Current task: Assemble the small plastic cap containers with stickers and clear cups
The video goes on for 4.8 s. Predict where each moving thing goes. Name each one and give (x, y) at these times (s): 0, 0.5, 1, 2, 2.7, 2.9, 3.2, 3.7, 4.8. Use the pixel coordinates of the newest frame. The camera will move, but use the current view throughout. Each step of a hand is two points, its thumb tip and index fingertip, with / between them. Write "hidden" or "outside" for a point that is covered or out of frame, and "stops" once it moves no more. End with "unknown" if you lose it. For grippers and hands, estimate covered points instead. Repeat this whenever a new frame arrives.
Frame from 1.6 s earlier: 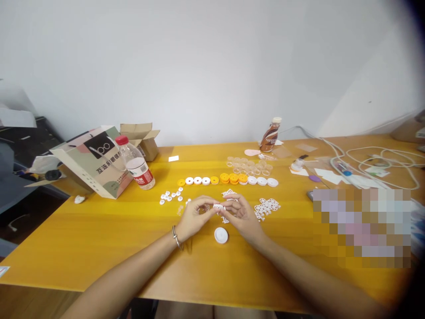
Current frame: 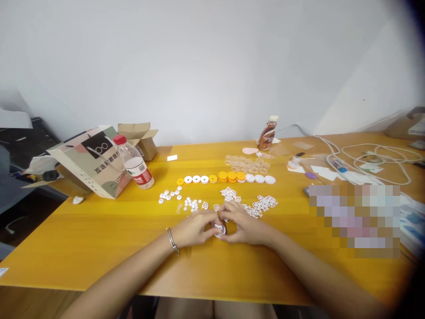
white perforated plastic insert: (218, 228) (220, 216) (226, 205) hidden hidden hidden hidden hidden hidden
white and orange round cap assembly: (220, 230) (222, 219) (226, 205) hidden (224, 208) (224, 210) stops
clear plastic cup: hidden hidden (231, 159) (219, 199) (220, 203) (221, 205) (220, 205) (219, 209) (219, 208)
left hand: (221, 232)/(222, 232) (223, 220)/(221, 219) (230, 161)/(231, 155) (217, 197)/(218, 187) (219, 203)/(222, 195) (220, 203)/(218, 200) (217, 202)/(224, 193) (219, 203)/(217, 205) (221, 207)/(216, 207)
right hand: (222, 237)/(222, 228) (224, 225)/(219, 216) (226, 215)/(225, 202) unknown

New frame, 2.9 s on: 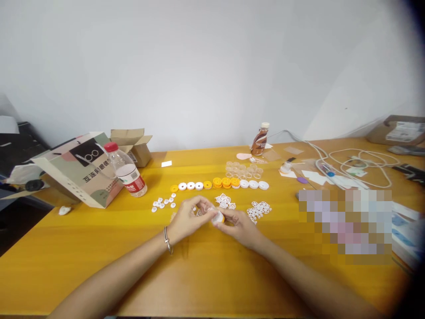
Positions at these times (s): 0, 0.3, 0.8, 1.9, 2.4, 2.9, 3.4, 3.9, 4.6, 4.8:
left hand: (214, 211)/(212, 208) (210, 211)/(218, 201) (212, 212)/(211, 213) (214, 216)/(210, 215) (211, 220)/(220, 209) (213, 211)/(213, 210) (212, 217)/(220, 210) (208, 218)/(217, 213) (208, 222)/(216, 206) (209, 222)/(217, 209)

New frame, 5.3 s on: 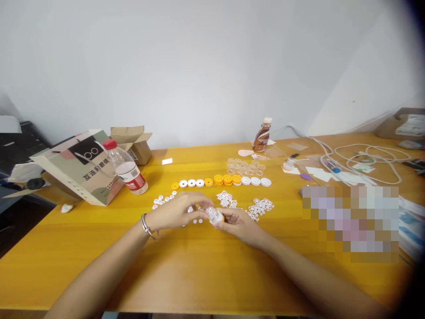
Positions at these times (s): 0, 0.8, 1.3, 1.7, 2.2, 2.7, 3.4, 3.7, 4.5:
white and orange round cap assembly: (217, 218) (217, 216) (219, 218) (220, 217) (268, 190) (299, 172) stops
clear plastic cup: (212, 213) (211, 210) (214, 212) (217, 212) (269, 185) (303, 168) (299, 168) stops
small white plastic disc: hidden hidden hidden hidden hidden (162, 203) (159, 201) (200, 234) (202, 235)
left hand: (209, 216)/(214, 207) (208, 213)/(217, 202) (215, 214)/(216, 209) (219, 216)/(223, 206) (193, 209)/(200, 192) (161, 204)/(165, 202) (156, 205)/(157, 207) (197, 233)/(202, 237) (178, 187)/(174, 186)

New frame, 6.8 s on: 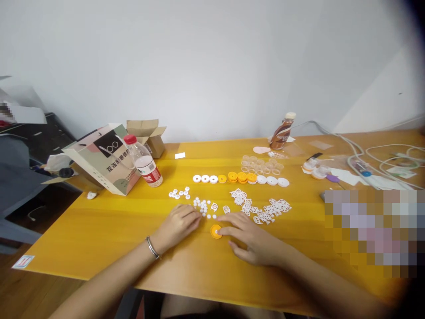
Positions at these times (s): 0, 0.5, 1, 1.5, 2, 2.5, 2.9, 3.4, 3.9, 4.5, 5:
orange disc with center hole: (216, 231) (219, 231) (220, 231) (221, 230) (222, 232) (220, 219) (220, 207) (223, 210) (222, 211) stops
small white plastic plug: hidden hidden hidden hidden hidden hidden hidden (202, 214) (219, 213) (224, 213) (222, 215)
left hand: (198, 220)/(201, 218) (214, 233)/(217, 232) (215, 237)/(219, 235) (218, 229)/(218, 231) (218, 232)/(217, 234) (218, 221)/(217, 221) (213, 204)/(215, 200) (200, 217)/(201, 220) (218, 213)/(219, 215) (210, 219)/(211, 218) (210, 217)/(208, 220)
right hand: (235, 241)/(221, 237) (232, 249)/(216, 238) (232, 249)/(216, 238) (233, 249)/(216, 238) (235, 245)/(220, 243) (228, 217)/(225, 207) (222, 206)/(219, 202) (224, 216)/(219, 205) (222, 217)/(218, 207) (223, 213)/(223, 206) (222, 215)/(221, 210)

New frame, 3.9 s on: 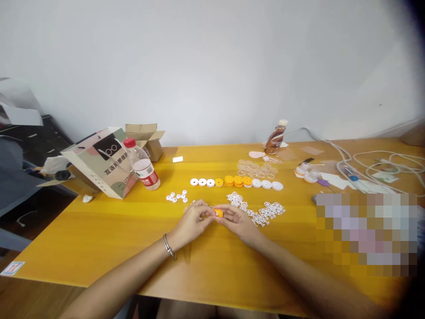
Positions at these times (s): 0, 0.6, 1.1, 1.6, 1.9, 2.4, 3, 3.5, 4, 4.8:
small white plastic plug: (215, 215) (220, 215) (219, 217) (219, 217) (219, 217) (215, 223) (215, 223) (215, 221) (223, 213) (224, 216)
small white plastic plug: hidden hidden (206, 219) (211, 219) (211, 212) (213, 219) (214, 219) (215, 216) (222, 208) (223, 212)
left hand: (214, 216)/(216, 217) (207, 221)/(208, 221) (207, 220)/(205, 223) (208, 221)/(212, 219) (208, 215)/(212, 214) (214, 215)/(216, 216) (215, 216)/(213, 216) (215, 213)/(212, 210) (232, 178)/(232, 174) (252, 183)/(250, 183)
right hand: (218, 220)/(215, 210) (220, 215)/(220, 209) (218, 218)/(217, 213) (219, 217)/(217, 211) (220, 217)/(217, 209) (215, 222)/(217, 210) (216, 223)/(218, 214) (216, 223)/(218, 213) (225, 218)/(225, 206) (227, 226)/(224, 209)

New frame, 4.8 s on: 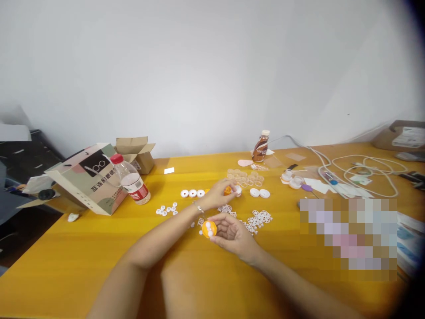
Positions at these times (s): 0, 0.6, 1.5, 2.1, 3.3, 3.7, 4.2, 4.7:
white round cap: (238, 190) (199, 216) (204, 231) (205, 235) (204, 235) (204, 235) (205, 240) (208, 246)
left hand: (238, 193)/(236, 193) (196, 220)/(201, 207) (199, 237)/(210, 225) (199, 239)/(210, 230) (202, 241)/(210, 227) (202, 242)/(209, 227) (205, 247)/(212, 234) (208, 252)/(215, 235)
right hand: (212, 239)/(209, 221) (210, 229)/(211, 217) (209, 235)/(209, 210) (207, 242)/(207, 224) (206, 243)/(209, 231) (206, 244)/(209, 231) (227, 208)/(228, 204) (238, 223)/(241, 219)

